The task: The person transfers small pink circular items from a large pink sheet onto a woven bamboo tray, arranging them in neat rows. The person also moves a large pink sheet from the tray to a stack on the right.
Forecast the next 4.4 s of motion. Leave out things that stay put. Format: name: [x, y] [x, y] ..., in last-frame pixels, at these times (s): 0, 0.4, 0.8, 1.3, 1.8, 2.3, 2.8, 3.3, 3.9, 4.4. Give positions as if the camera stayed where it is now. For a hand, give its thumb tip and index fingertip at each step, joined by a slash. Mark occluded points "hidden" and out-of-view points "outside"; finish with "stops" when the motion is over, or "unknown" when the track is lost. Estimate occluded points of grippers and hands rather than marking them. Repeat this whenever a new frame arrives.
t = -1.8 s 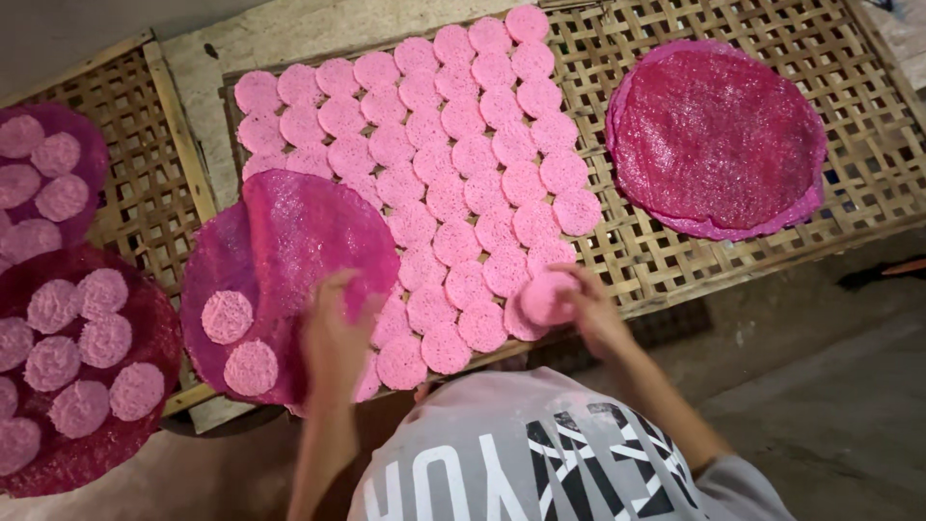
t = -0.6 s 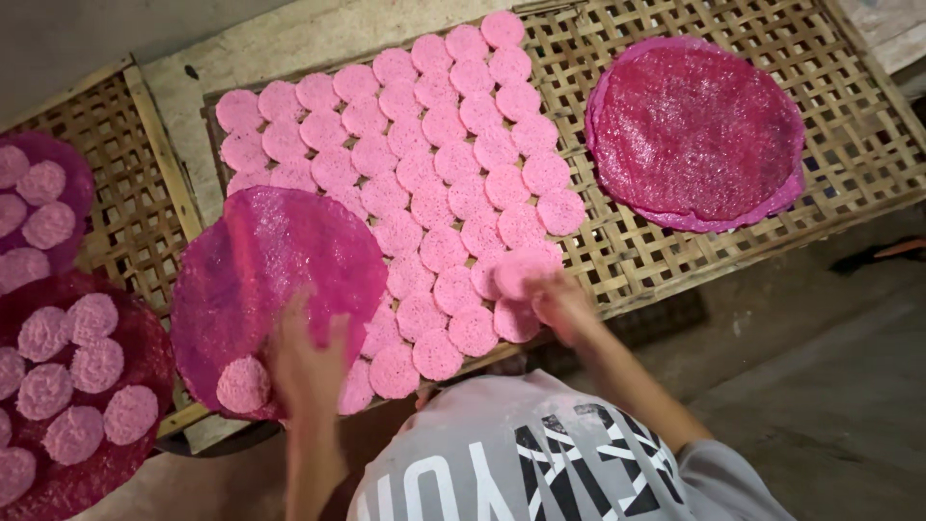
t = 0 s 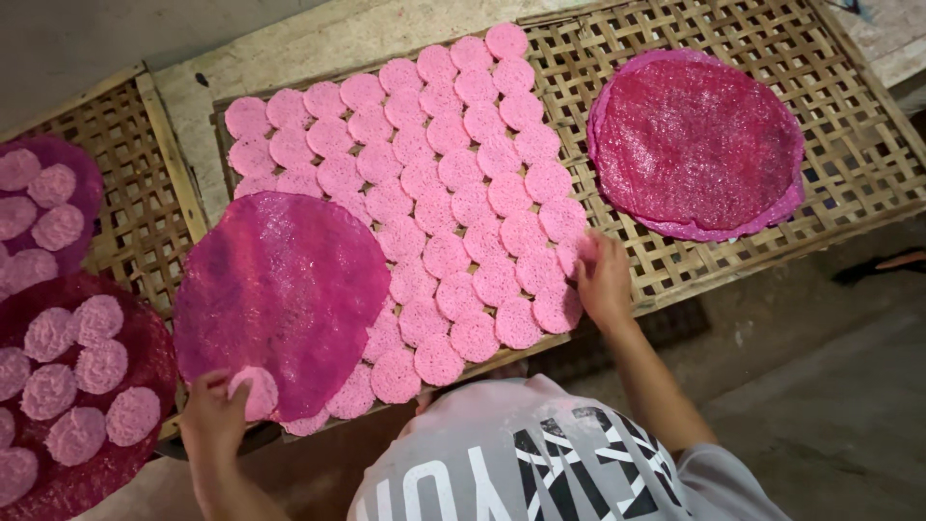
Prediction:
magenta round sheet: [282, 301] [282, 301] [287, 301] [291, 312] [259, 325] [260, 320] [173, 381] [462, 203] [679, 149] [669, 152]
stack of red and magenta round sheets: [696, 145] [696, 145] [696, 145] [696, 145] [696, 145] [696, 145] [696, 145] [696, 145] [696, 145] [625, 175]
small pink disc: [253, 392] [483, 326] [598, 292] [586, 302] stops
left hand: [251, 381]/[227, 367] [466, 355]/[449, 311] [389, 311]/[350, 276] [369, 311]/[374, 291] [348, 356]/[328, 322] [207, 397]/[171, 401] [109, 397]/[96, 393] [236, 383]/[225, 365] [439, 334]/[428, 322] [432, 315]/[423, 302]
right hand: [579, 259]/[597, 228] [517, 307]/[498, 312] [600, 294]/[604, 276] [533, 275]/[531, 249] [411, 275]/[404, 252] [364, 251]/[369, 237] [313, 289]/[302, 255] [543, 133]/[527, 124] [735, 153]/[797, 134] [724, 176]/[773, 161]

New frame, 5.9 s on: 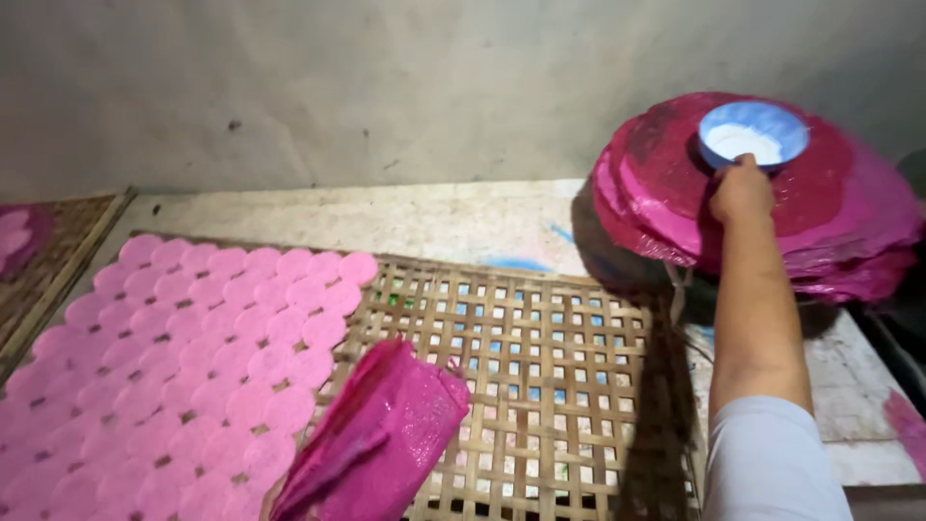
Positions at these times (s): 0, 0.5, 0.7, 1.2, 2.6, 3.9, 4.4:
magenta round sheet: [394, 434] [375, 415] [368, 420] [422, 315] [528, 215] hidden hidden
stack of red and magenta round sheets: [373, 431] [357, 410] [355, 415] [415, 326] [531, 221] hidden hidden
small blue bowl of white powder: [752, 137] [514, 171] [550, 202] [553, 222] [553, 222] hidden hidden
left hand: [309, 479]/[291, 442] [302, 473]/[284, 442] [303, 449]/[287, 418] [399, 337]/[405, 280] outside outside outside
right hand: [721, 181]/[718, 169] [545, 198]/[536, 194] [549, 228]/[542, 229] [455, 240]/[423, 269] [371, 457]/[402, 412] outside outside

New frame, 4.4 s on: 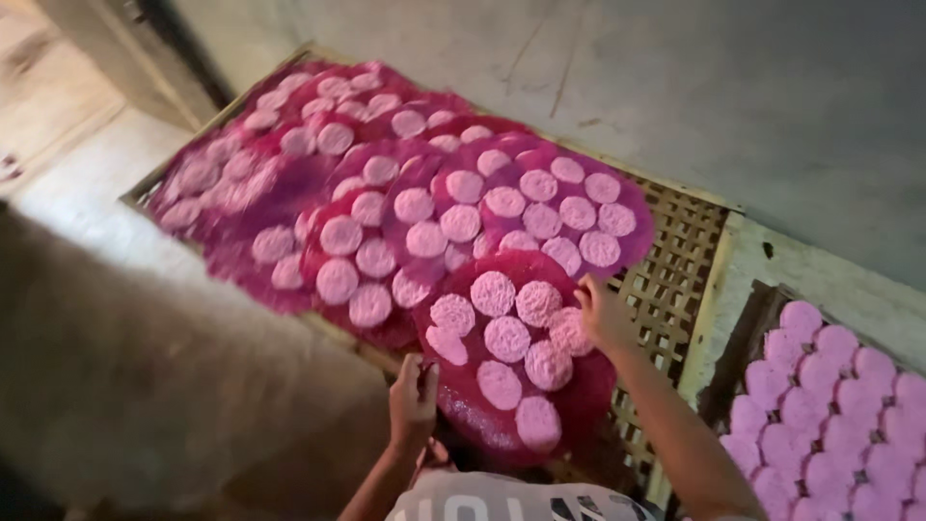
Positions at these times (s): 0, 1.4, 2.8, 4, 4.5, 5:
dark red round sheet: [514, 355] [577, 227] [523, 208] [542, 323] [698, 508] outside
small pink disc: [538, 302] [605, 194] [565, 189] [605, 302] outside outside
small pink disc: [493, 292] [580, 167] [551, 156] [579, 268] outside outside
small pink disc: [453, 314] [547, 153] [519, 144] [537, 252] [761, 439] outside
left hand: [435, 361]/[426, 359] [514, 164]/[510, 156] [468, 159]/[459, 142] [482, 279]/[477, 270] [719, 445]/[724, 424] outside
right hand: [578, 288]/[584, 281] [641, 206]/[648, 209] [581, 234]/[599, 219] [634, 356]/[647, 356] outside outside

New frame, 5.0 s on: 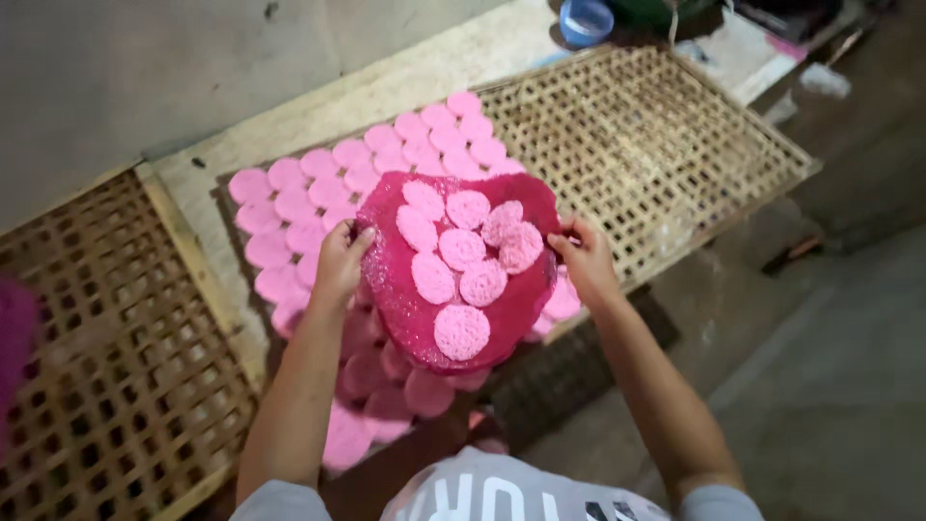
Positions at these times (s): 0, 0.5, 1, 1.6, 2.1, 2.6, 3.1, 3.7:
dark red round sheet: [457, 269] [485, 254] [481, 243] stops
small pink disc: [502, 224] [538, 198] [533, 163] [525, 113] [487, 85] [495, 74] stops
small pink disc: [467, 208] [505, 174] [492, 164] [504, 143] [510, 141] [521, 100] [507, 82] [513, 68]
small pink disc: [422, 198] [448, 192] [434, 190] [434, 190] [434, 190] [434, 190] [445, 189] [508, 116]
left hand: [371, 232]/[372, 226] [450, 207]/[442, 192] [488, 163]/[469, 154] [502, 139]/[491, 138] [510, 136]/[501, 134] [527, 100]/[516, 96] [470, 161]/[448, 153] [538, 122]/[515, 106]
right hand: [552, 238]/[552, 235] [555, 211]/[555, 199] [537, 126]/[533, 130] [525, 109]/[521, 108] [488, 81]/[487, 71] [523, 99]/[511, 106] [514, 77]/[510, 67] [531, 90]/[523, 86]

